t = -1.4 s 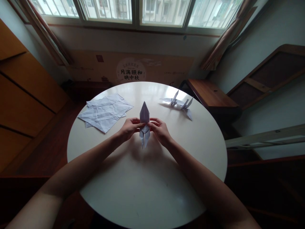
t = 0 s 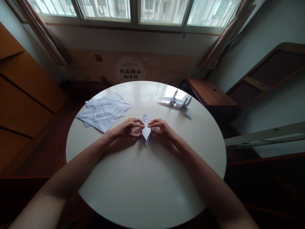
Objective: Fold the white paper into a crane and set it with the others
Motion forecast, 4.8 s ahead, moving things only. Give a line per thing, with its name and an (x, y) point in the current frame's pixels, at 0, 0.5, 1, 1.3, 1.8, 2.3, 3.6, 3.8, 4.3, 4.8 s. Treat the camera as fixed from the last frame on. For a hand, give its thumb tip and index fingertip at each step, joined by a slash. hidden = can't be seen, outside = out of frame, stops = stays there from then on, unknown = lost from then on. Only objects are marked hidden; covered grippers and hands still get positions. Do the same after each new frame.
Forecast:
white paper crane: (146, 130) (145, 129) (142, 129) (137, 129) (140, 121) (142, 120) (145, 132) (145, 134) stops
left hand: (141, 135)/(146, 130) (144, 125)/(146, 116) (142, 126)/(145, 126) (143, 128)/(139, 126) (139, 124)/(140, 121) (142, 127)/(140, 122) (145, 127)/(147, 124) (146, 129)/(147, 127) (144, 129)/(148, 127) (143, 134)/(148, 128)
right hand: (149, 129)/(146, 129) (149, 125)/(148, 118) (150, 124)/(149, 121) (146, 127)/(145, 128) (147, 128)/(145, 127) (147, 128)/(145, 127) (147, 124)/(148, 120) (147, 125)/(149, 126) (149, 125)/(150, 129) (150, 127)/(150, 125)

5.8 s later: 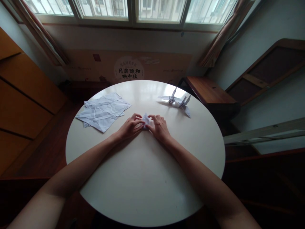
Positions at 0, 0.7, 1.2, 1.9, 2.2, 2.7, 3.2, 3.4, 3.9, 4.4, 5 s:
right hand: (147, 125)/(147, 118) (148, 125)/(148, 124) (147, 125)/(148, 124) (148, 125)/(148, 118) (148, 125)/(148, 120) stops

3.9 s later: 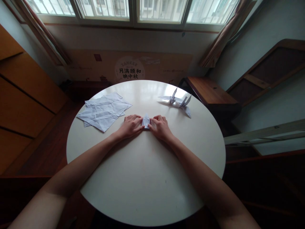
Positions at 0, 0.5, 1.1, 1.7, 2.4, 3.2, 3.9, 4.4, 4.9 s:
white paper crane: (146, 122) (146, 122) (146, 122) (146, 122) (146, 122) (146, 121) (144, 118) (144, 115) (145, 119)

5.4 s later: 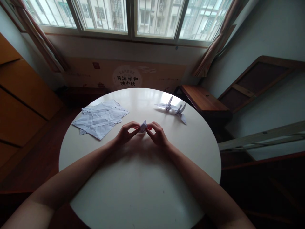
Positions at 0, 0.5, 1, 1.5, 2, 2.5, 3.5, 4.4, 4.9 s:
white paper crane: (143, 128) (142, 128) (141, 133) (141, 134) (142, 133) (142, 125) (146, 123) (143, 123) (143, 127)
left hand: (141, 130)/(141, 128) (141, 130)/(143, 129) (142, 134)/(142, 134) (141, 132)/(139, 131) (139, 130)/(140, 131) (142, 132)/(136, 114) (143, 134)/(144, 129) (142, 131)/(142, 126) (140, 128)/(142, 130)
right hand: (145, 129)/(144, 129) (145, 129)/(144, 129) (145, 131)/(142, 131) (145, 132)/(144, 134) (146, 132)/(146, 135) (145, 129)/(145, 128) (141, 132)/(144, 131) (144, 129)/(147, 122) (145, 130)/(143, 131)

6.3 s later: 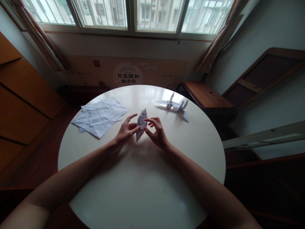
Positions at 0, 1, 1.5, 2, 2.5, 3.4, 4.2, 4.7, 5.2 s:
white paper crane: (141, 125) (142, 127) (142, 127) (142, 129) (142, 129) (142, 130) (140, 134) (133, 137) (131, 137)
left hand: (142, 127)/(138, 115) (141, 127)/(139, 121) (142, 129)/(140, 126) (143, 131)/(142, 126) (143, 130)/(143, 126) (143, 131)/(144, 128) (144, 134)/(143, 132) (145, 130)/(142, 130) (144, 127)/(140, 130)
right hand: (144, 127)/(143, 121) (144, 127)/(144, 124) (144, 127)/(145, 120) (143, 128)/(145, 120) (142, 129)/(143, 127) (147, 124)/(145, 122) (148, 127)/(149, 128) (144, 129)/(144, 132) (142, 129)/(143, 127)

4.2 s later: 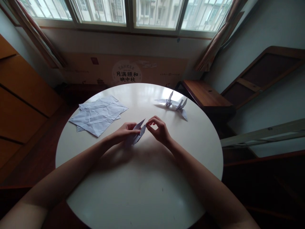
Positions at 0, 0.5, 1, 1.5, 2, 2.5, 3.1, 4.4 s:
white paper crane: (138, 132) (132, 136) (130, 136) (128, 137) (129, 131) (133, 131) (144, 126) (147, 122)
left hand: (143, 132)/(141, 131) (144, 128)/(141, 128) (142, 126)/(139, 128) (141, 128)/(139, 129) (132, 115)/(130, 117) (138, 121)/(132, 112) (143, 128)/(144, 129) (140, 125)/(141, 126)
right hand: (147, 125)/(147, 127) (143, 127)/(143, 130) (140, 127)/(141, 126) (139, 129)/(139, 121) (137, 131)/(133, 125) (144, 127)/(142, 127) (152, 120)/(152, 113) (153, 116)/(153, 118)

